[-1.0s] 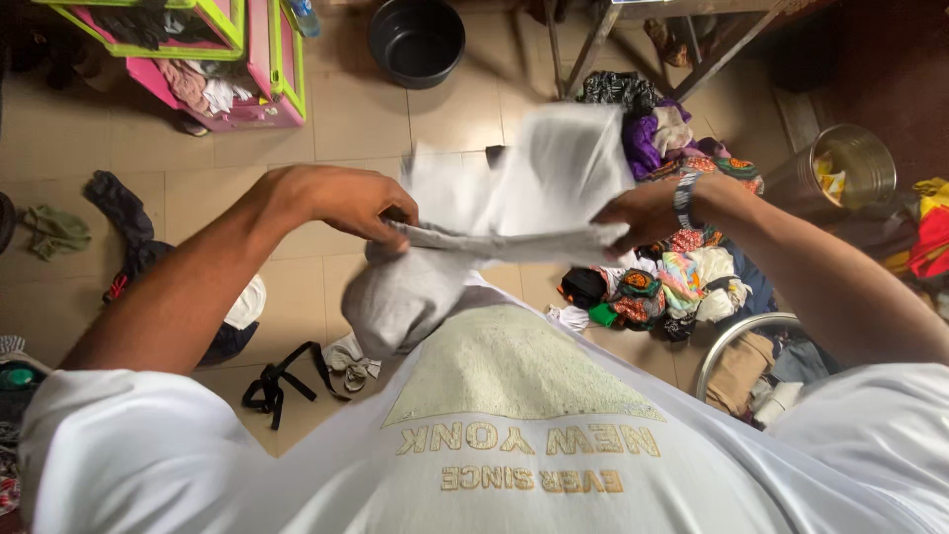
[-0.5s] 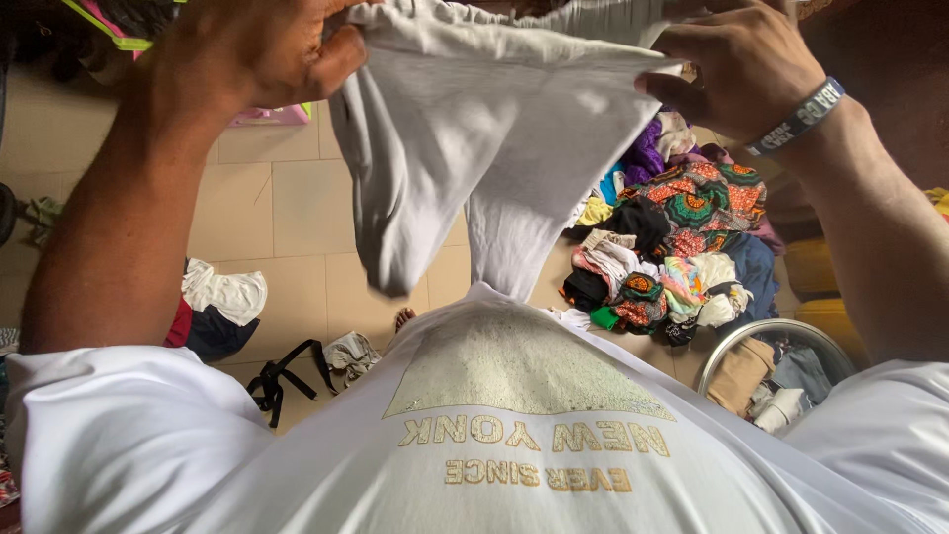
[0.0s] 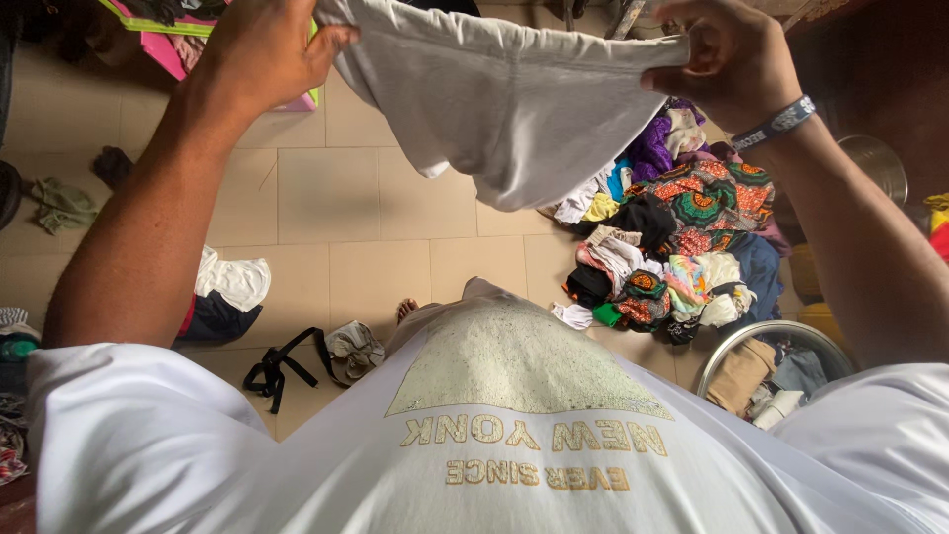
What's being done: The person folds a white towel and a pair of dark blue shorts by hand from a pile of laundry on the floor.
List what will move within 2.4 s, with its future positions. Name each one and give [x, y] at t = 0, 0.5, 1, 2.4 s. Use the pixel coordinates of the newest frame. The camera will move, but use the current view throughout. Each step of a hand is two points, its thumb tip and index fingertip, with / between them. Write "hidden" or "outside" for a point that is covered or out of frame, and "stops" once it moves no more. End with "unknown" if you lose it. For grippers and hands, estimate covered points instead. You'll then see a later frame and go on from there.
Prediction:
light grey shorts with elastic waistband: [504, 104] [520, 143] [508, 130] [477, 169]
left hand: [351, 38]/[325, 11] [383, 75]/[384, 64] [398, 3]/[395, 9] [432, 157]/[444, 148]
right hand: [652, 81]/[667, 35] [685, 114]/[720, 79] [650, 31]/[641, 1] [532, 152]/[524, 141]

